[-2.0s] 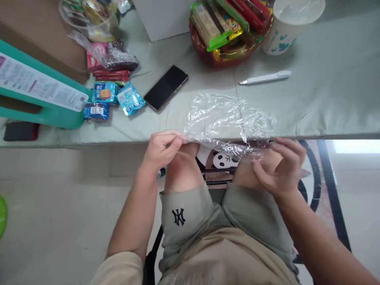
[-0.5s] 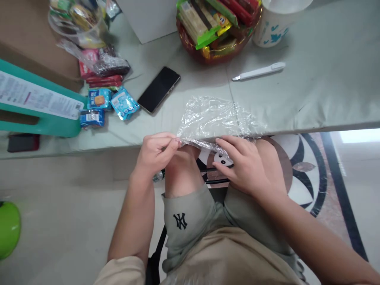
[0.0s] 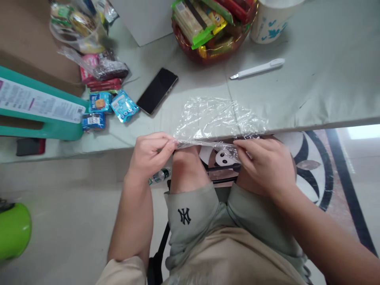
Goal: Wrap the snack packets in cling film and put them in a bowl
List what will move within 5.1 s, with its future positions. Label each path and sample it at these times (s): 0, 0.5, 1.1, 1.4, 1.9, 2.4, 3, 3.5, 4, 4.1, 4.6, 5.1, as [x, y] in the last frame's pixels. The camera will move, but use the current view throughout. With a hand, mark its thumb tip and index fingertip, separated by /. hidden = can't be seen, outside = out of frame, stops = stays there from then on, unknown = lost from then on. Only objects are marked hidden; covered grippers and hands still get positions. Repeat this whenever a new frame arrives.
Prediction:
clear cling film sheet: [218, 125] [217, 124] [217, 130] [215, 135] [222, 136] [218, 142] [213, 150] [214, 58] [195, 5] [207, 56] [211, 122] [215, 125]
left hand: [175, 141]/[175, 156] [172, 142]/[174, 154] [172, 144]/[171, 155] [166, 141]/[163, 155] [180, 177]/[177, 166] [169, 141]/[174, 150] [168, 131]/[170, 144] [120, 13]/[141, 38] [31, 16]/[86, 61] [62, 57]/[119, 103] [163, 114]/[170, 132] [173, 125]/[170, 131]
right hand: [238, 148]/[232, 147] [241, 150]/[234, 150] [243, 148]/[237, 150] [248, 150]/[253, 156] [269, 140]/[269, 145] [278, 141]/[279, 133] [250, 157]/[253, 161] [298, 33]/[304, 36] outside/[353, 39] [352, 55]/[353, 72] [261, 109]/[257, 114] [261, 113]/[274, 99]

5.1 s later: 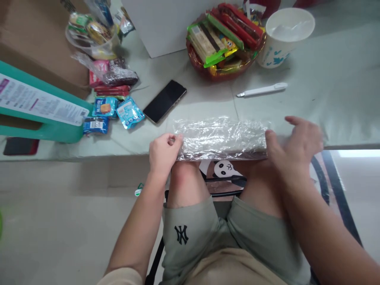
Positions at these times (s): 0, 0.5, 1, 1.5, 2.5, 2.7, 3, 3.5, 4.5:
clear cling film sheet: [221, 138] [218, 138] [216, 140] [250, 168] [236, 160] [236, 151] [234, 148] [227, 156] [223, 150]
left hand: [179, 135]/[176, 141] [196, 158]/[206, 137] [186, 161]/[192, 161] [203, 185]/[201, 154] [221, 167]/[221, 168] [220, 164]/[219, 174] [219, 161]/[219, 170] [211, 159]/[211, 166] [207, 156]/[209, 163]
right hand: [268, 131]/[281, 118] [231, 153]/[221, 137] [229, 158]/[220, 146] [257, 176]/[257, 177] [257, 157]/[255, 169] [259, 150]/[258, 166] [252, 152]/[255, 160] [246, 160]/[252, 155] [235, 166]/[231, 168]

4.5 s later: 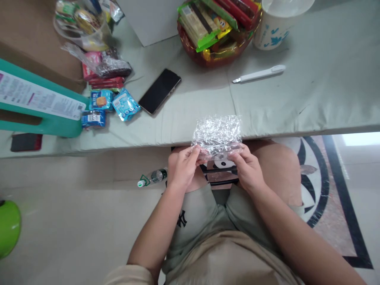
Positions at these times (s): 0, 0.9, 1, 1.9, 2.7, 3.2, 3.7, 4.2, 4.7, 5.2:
clear cling film sheet: [218, 138] [221, 155] [220, 160] [242, 154] [223, 81] [235, 85] outside outside [278, 9] [279, 3]
left hand: [201, 144]/[205, 152] [210, 153]/[203, 148] [210, 155]/[209, 157] [219, 138]/[221, 143] [213, 84]/[210, 77] [223, 71]/[224, 69] [188, 48]/[189, 57] [185, 47]/[187, 56] [185, 48]/[187, 57] [184, 49]/[184, 48]
right hand: [230, 153]/[227, 156] [228, 163]/[228, 160] [229, 168]/[226, 164] [277, 137]/[267, 147] [225, 92]/[230, 96] [230, 89]/[241, 89] [292, 2]/outside outside [273, 18]/[274, 21] [259, 17]/[263, 17]

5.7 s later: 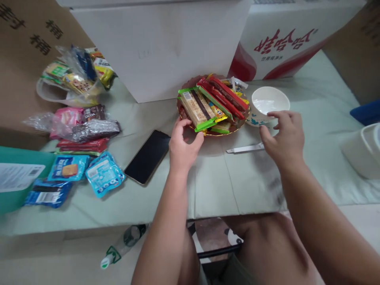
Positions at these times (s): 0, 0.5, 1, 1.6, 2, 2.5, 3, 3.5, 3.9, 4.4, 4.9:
clear cling film sheet: [269, 105] [314, 105] [320, 90] hidden hidden hidden hidden hidden hidden hidden hidden
white paper bowl with teal print: [268, 107] [307, 110] [317, 94] [326, 56] [356, 29] [356, 29] hidden hidden hidden hidden hidden
red and gold bowl of snacks: [213, 105] [224, 106] [260, 104] [303, 89] [326, 76] [335, 65] [339, 43] [330, 53] stops
clear plastic bowl: [66, 89] [66, 89] [66, 89] [66, 89] [66, 89] [66, 89] [66, 89] [66, 89] [66, 89] [74, 95] [74, 76]
film-wrapped yellow and green snack packet: [61, 75] [61, 75] [61, 75] [61, 75] [61, 75] [61, 75] [61, 75] [61, 75] [61, 75] [61, 75] [75, 78]
left hand: [199, 134]/[193, 122] [213, 136]/[204, 125] [249, 129]/[243, 120] [286, 105]/[283, 98] [313, 95]/[309, 91] [316, 90]/[315, 79] [300, 97]/[302, 88] [250, 121]/[245, 114] [138, 146]/[139, 129] [106, 152]/[106, 139] [94, 151]/[100, 143]
right hand: [261, 129]/[264, 117] [309, 118]/[305, 117] [317, 102]/[310, 102] [327, 73]/[325, 62] [371, 56]/[364, 62] [333, 85]/[331, 89] [301, 80]/[305, 79] [253, 134]/[244, 136] [135, 129]/[132, 130] [84, 110]/[83, 107] [64, 82]/[75, 88]

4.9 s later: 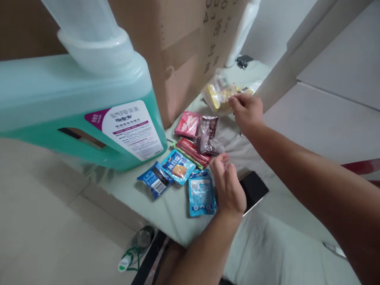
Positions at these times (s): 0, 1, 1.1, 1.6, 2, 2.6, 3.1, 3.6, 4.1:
clear plastic bowl: [223, 93] [357, 185] [378, 199] [374, 201] stops
film-wrapped yellow and green snack packet: [217, 93] [241, 132] stops
left hand: [227, 164]/[228, 157] [243, 165]/[245, 175] [249, 166]/[252, 177] [313, 201]/[316, 217] outside outside outside outside unknown

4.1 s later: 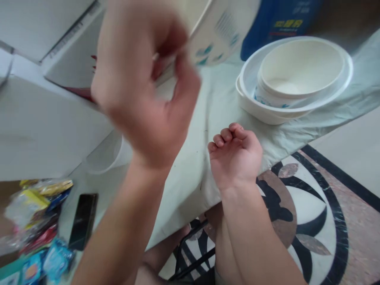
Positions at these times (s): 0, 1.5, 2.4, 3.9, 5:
film-wrapped yellow and green snack packet: [27, 206] [27, 206] [100, 206] [112, 201] [126, 210]
white utility knife: [155, 174] [155, 174] [155, 174] [127, 194] [89, 219]
right hand: [235, 128]/[235, 132] [33, 234]/[10, 235] unknown

